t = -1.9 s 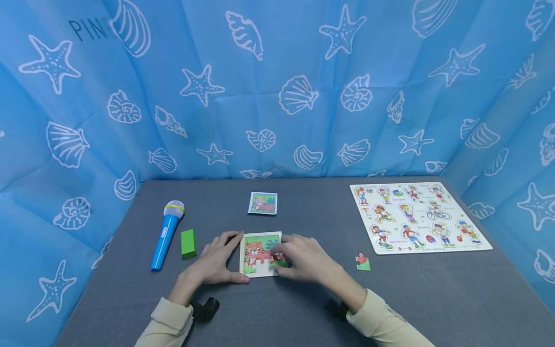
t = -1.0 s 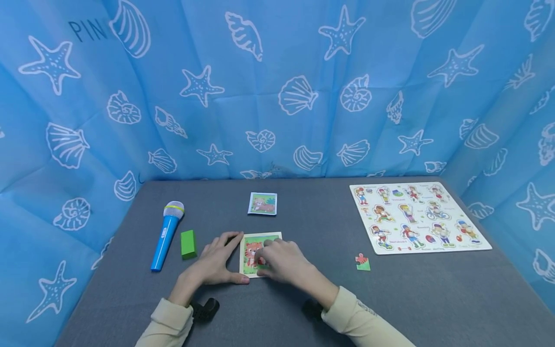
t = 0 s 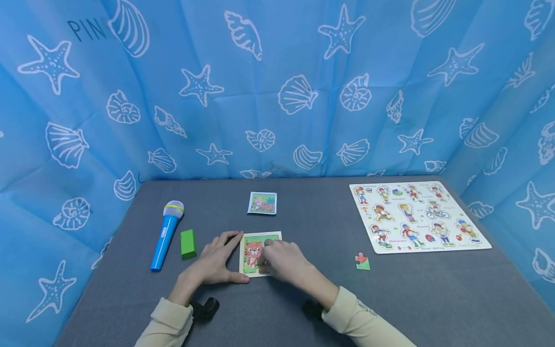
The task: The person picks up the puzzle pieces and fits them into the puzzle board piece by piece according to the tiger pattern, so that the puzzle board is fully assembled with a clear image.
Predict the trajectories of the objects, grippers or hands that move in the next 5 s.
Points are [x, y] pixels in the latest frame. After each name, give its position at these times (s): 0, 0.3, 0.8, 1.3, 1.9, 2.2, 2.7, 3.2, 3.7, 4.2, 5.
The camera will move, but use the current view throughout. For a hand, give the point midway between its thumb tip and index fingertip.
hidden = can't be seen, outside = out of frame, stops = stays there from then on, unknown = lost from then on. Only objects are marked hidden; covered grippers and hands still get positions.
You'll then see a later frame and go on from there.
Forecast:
right hand: [265, 271] [266, 270] [269, 270] [267, 269] [262, 269] [263, 270] [267, 279] [311, 260] [349, 262] [357, 263] [355, 263]

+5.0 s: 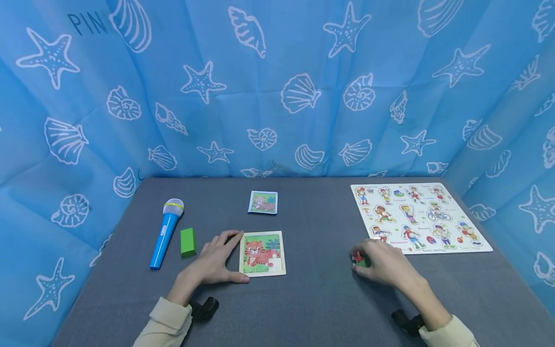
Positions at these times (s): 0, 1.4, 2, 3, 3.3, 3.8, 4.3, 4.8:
green and orange jigsaw corner piece: [361, 259] [282, 255] [277, 260] [276, 264] [276, 265] [275, 265] [275, 266] hidden
right hand: [356, 264] [280, 260] [275, 266] stops

